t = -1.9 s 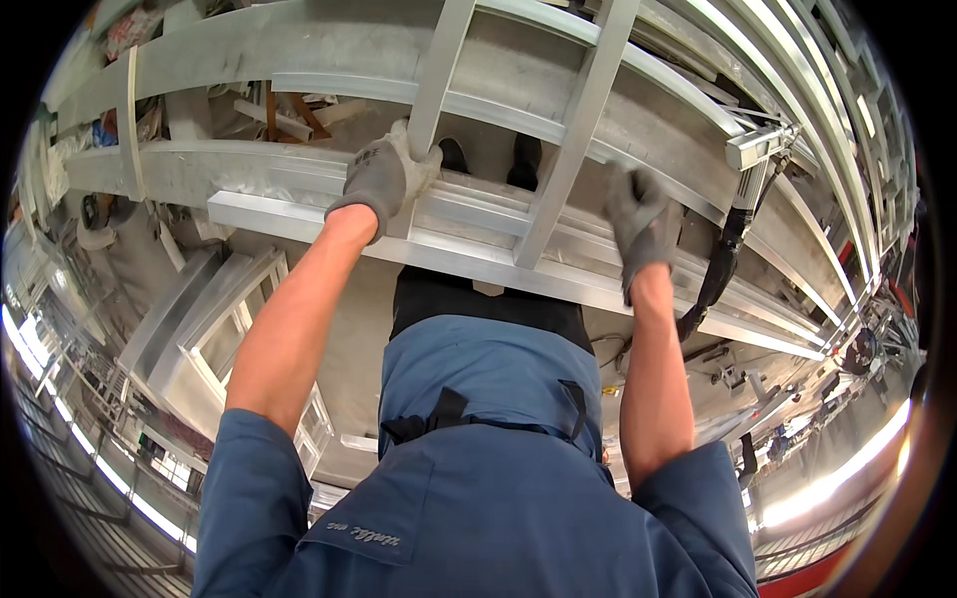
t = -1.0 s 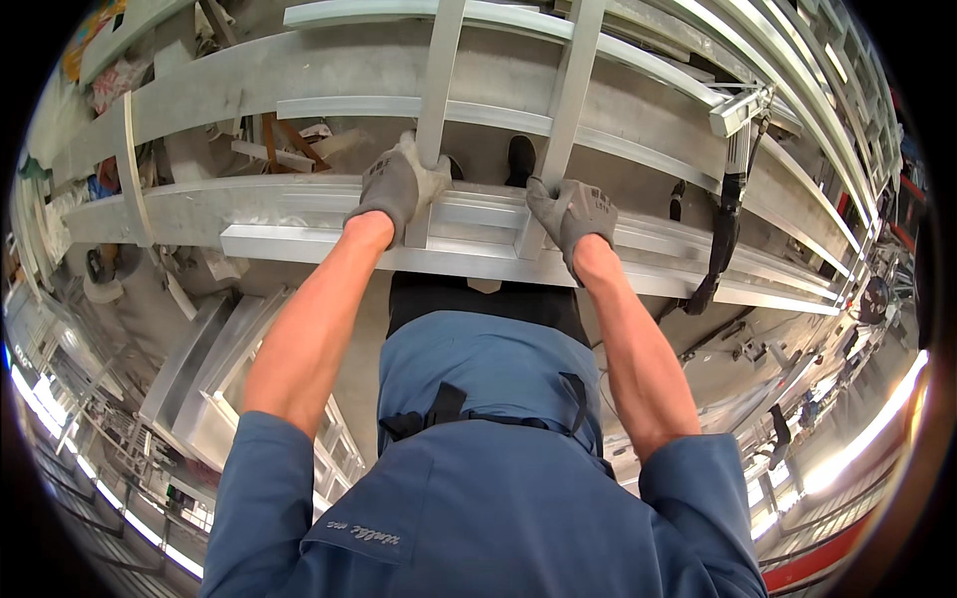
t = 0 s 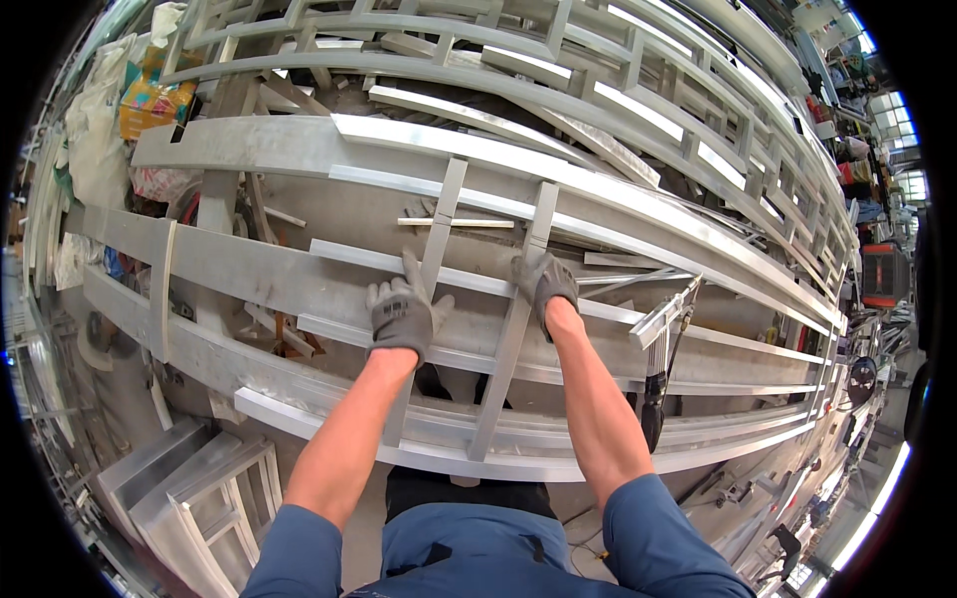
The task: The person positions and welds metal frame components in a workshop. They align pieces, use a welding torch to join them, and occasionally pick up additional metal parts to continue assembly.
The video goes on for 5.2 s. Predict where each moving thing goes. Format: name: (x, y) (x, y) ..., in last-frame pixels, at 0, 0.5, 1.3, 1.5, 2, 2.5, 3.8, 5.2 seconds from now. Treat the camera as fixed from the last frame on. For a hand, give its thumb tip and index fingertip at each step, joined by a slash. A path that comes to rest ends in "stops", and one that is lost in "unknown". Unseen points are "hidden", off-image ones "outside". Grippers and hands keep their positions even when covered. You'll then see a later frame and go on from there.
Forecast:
welding torch with black cable: (658, 356) (658, 356) (658, 356) (658, 356) (658, 356) (658, 356) (650, 361) (535, 438)
short aluminum crossbar: (432, 262) (425, 269) (414, 270) (410, 271) (404, 308) stops
short aluminum crossbar: (529, 277) (522, 284) (510, 287) (508, 291) (499, 324) stops
left hand: (439, 300)/(404, 255) (428, 299)/(405, 254) (423, 305)/(396, 260) (414, 312)/(392, 270) (456, 444)/(458, 432) (515, 413)/(495, 367) (485, 399)/(458, 375) (592, 500)/(628, 476)
right hand: (514, 257)/(538, 268) (509, 263)/(535, 265) (494, 270)/(521, 270) (499, 282)/(518, 267) (529, 427)/(533, 427) (481, 473)/(492, 452) (631, 438)/(657, 422) (670, 525)/(674, 513)

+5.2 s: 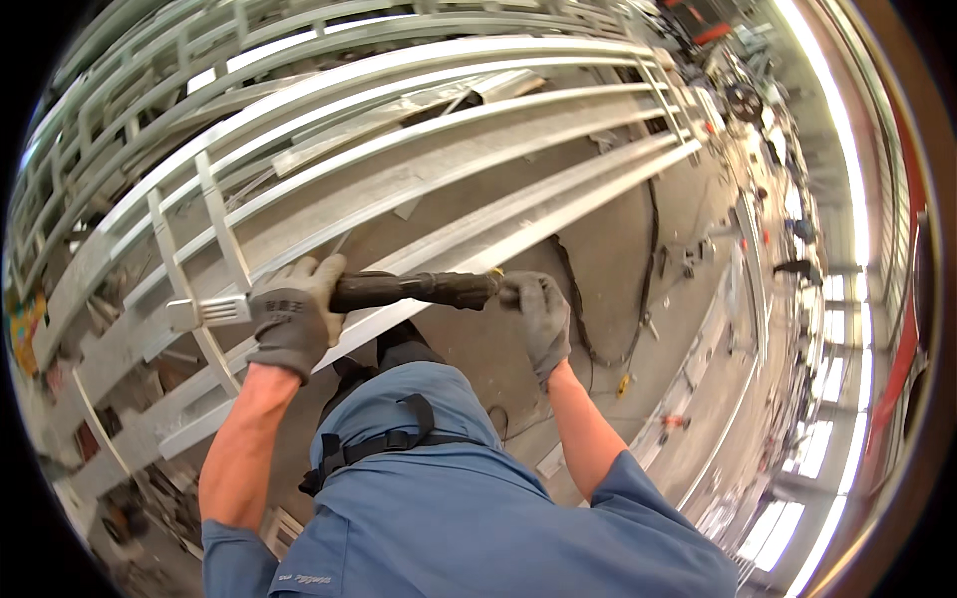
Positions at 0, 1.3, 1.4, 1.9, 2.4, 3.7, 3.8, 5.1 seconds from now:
welding torch with black cable: (292, 299) (275, 231) (429, 215) (354, 353) (291, 299) stops
short aluminum crossbar: (226, 239) (226, 239) (226, 239) (226, 239) (226, 239) (239, 249) stops
left hand: (335, 308)/(339, 264) outside/(721, 525) (684, 564)/(736, 454) (308, 388)/(319, 330) (275, 382)/(303, 391) (284, 366)/(314, 375) (282, 365)/(314, 372) (293, 366)/(325, 379)
right hand: (500, 296)/(502, 283) (256, 216)/(264, 211) (317, 210)/(318, 208) (315, 128)/(316, 140) (283, 298)/(304, 290) (273, 312)/(291, 309) (274, 312)/(292, 308) (277, 301)/(292, 302)

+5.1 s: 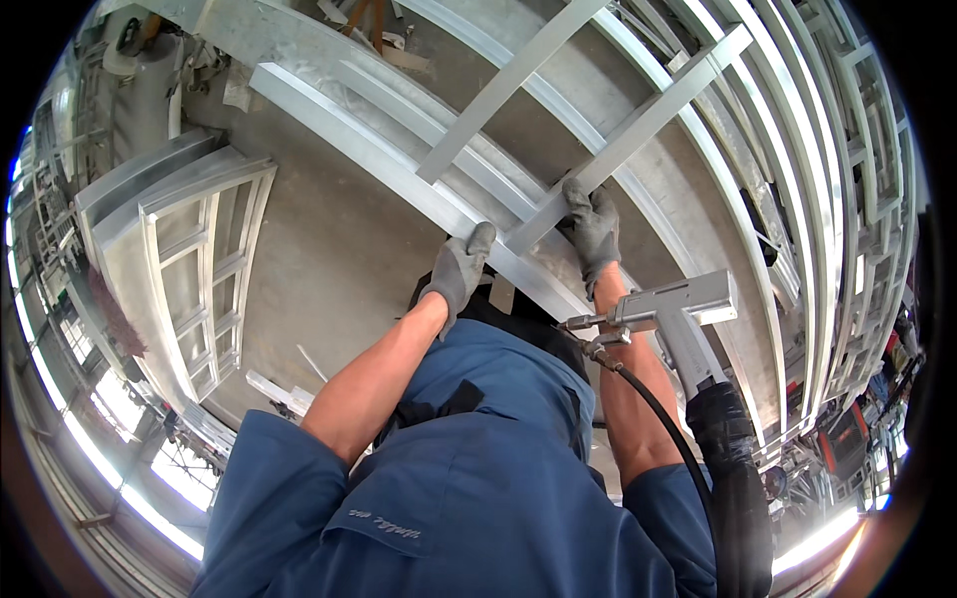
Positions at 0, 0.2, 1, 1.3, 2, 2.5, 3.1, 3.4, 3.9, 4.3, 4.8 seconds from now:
welding torch with black cable: (691, 351) (691, 351) (691, 351) (691, 351) (691, 351) (691, 351) (691, 351) (691, 351) (691, 351) (682, 434) (789, 342)
short aluminum crossbar: (640, 129) (640, 126) (646, 126) (644, 134) (641, 158) (641, 154) (637, 147) (627, 146) (638, 148) (643, 162) (660, 149)
left hand: (489, 221)/(484, 255) (487, 220)/(484, 254) (535, 208)/(547, 176) (521, 223)/(576, 181) (492, 216)/(534, 210) (492, 216)/(539, 209) (499, 217)/(545, 209) (490, 220)/(546, 209) (491, 219)/(528, 208) (487, 218)/(527, 205) (489, 211)/(541, 201)
right hand: (570, 180)/(566, 184) (568, 178)/(563, 188) (561, 183)/(560, 184) (556, 182)/(561, 184) (575, 221)/(580, 201) (530, 264)/(572, 214) (507, 252)/(566, 203) (506, 251)/(561, 206) (730, 347)/(752, 296) (673, 413)/(678, 396) (768, 321)/(787, 318)

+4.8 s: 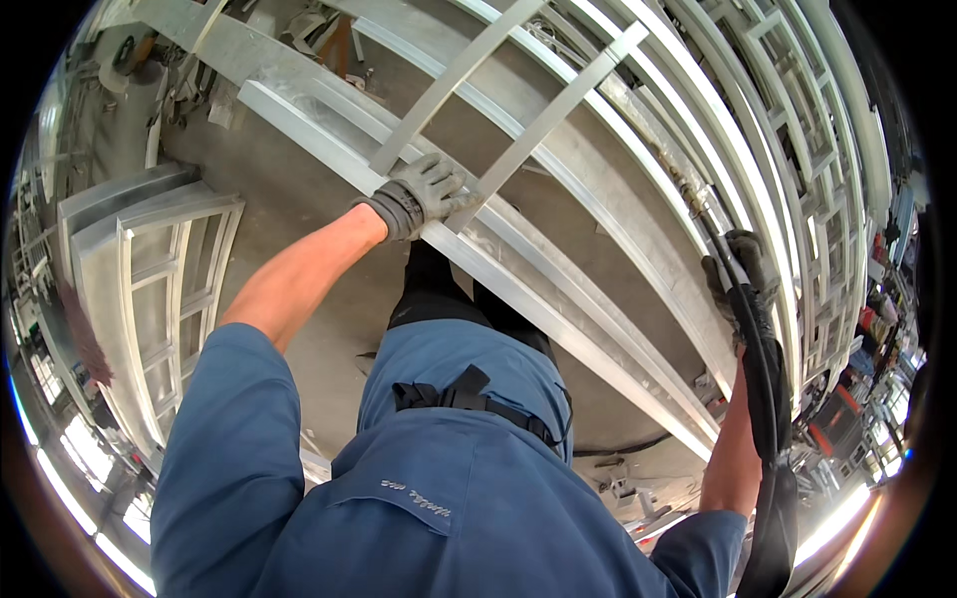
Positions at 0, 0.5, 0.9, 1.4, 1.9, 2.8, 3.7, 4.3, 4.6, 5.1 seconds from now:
welding torch with black cable: (725, 262) (600, 294) (598, 283) (584, 273) (577, 265) (575, 259) (585, 262) (494, 186) (478, 161) (482, 159)
short aluminum crossbar: (556, 111) (550, 115) (535, 128) (533, 135) (527, 142) (520, 145) (531, 133) (567, 106) stops
left hand: (433, 208)/(477, 194) (438, 213)/(463, 200) (431, 211)/(468, 198) (427, 212)/(474, 197) (422, 213)/(474, 198) (424, 212)/(471, 201) (431, 215)/(465, 203) (369, 177)/(362, 164) (387, 215)/(378, 169) (382, 224)/(379, 171)
right hand: (704, 261)/(721, 250) (587, 303)/(586, 279) (585, 309)/(579, 287) (573, 291)/(564, 278) (564, 290)/(556, 273) (559, 289)/(550, 272) (563, 291)/(556, 280) (518, 255)/(514, 242) (509, 247)/(507, 231) (513, 251)/(506, 230)

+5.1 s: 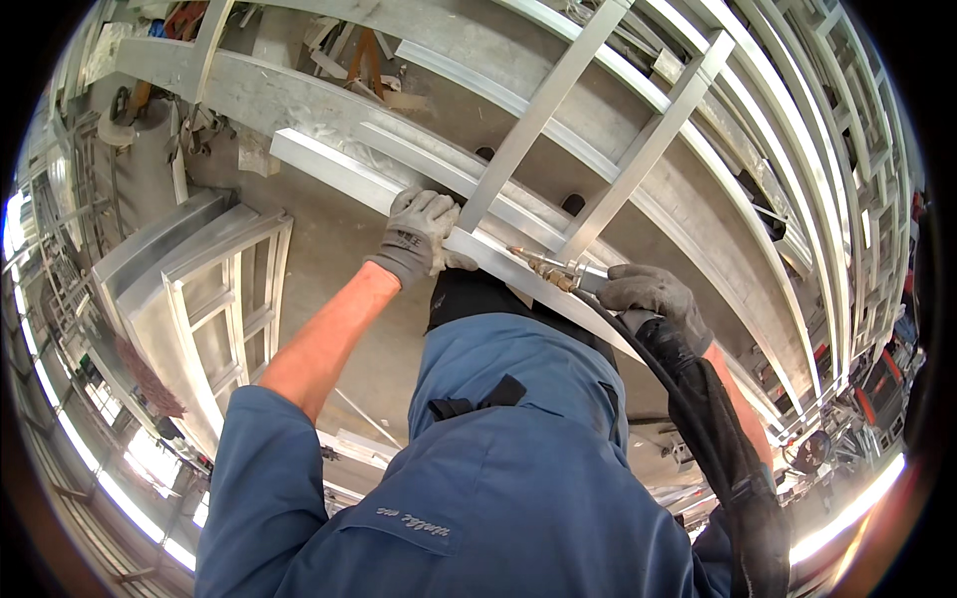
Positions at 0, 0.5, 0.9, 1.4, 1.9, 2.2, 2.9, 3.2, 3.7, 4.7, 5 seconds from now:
welding torch with black cable: (628, 306) (667, 343) (638, 365) (603, 321) (606, 200) stops
short aluminum crossbar: (544, 99) (544, 99) (544, 99) (544, 99) (544, 99) (572, 66) (583, 79) (559, 87) stops
left hand: (469, 269)/(456, 210) (491, 234)/(461, 220) (490, 226)/(461, 220) (486, 222)/(465, 216) (487, 229)/(465, 216) (490, 232)/(464, 216) (494, 222)/(471, 208) (493, 238)/(463, 221) (488, 243)/(463, 222) (458, 240)/(458, 209) (456, 234)/(459, 211)
right hand: (620, 318)/(615, 302) (621, 328)/(614, 315) (612, 356)/(596, 334) (613, 313)/(570, 288) (609, 58)/(593, 28) outside outside outside outside (517, 201)/(488, 168) (493, 191)/(486, 170)

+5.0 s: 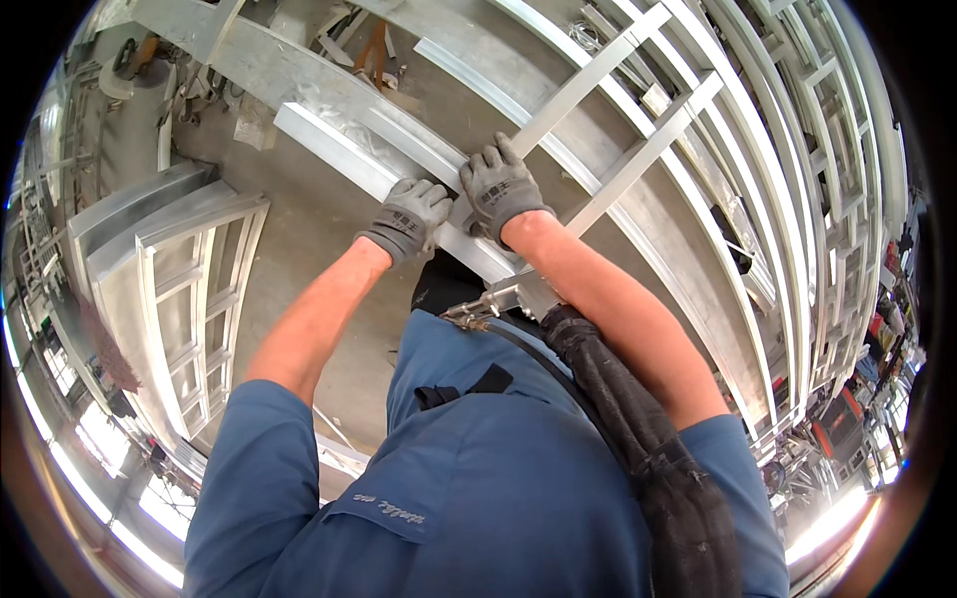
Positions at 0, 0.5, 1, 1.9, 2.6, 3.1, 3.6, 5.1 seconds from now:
welding torch with black cable: (541, 299) (541, 299) (541, 299) (589, 297) (635, 367) (606, 307) (586, 286) (576, 272)
short aluminum crossbar: (559, 105) (559, 110) (561, 112) (546, 114) (544, 112) (546, 117) (547, 123) (537, 127)
right hand: (480, 192)/(475, 172) (476, 193)/(474, 183) (477, 200)/(477, 179) (601, 259)/(588, 234) (627, 369)/(626, 339) (587, 317)/(595, 292) (572, 290)/(573, 277) (568, 295)/(564, 275)

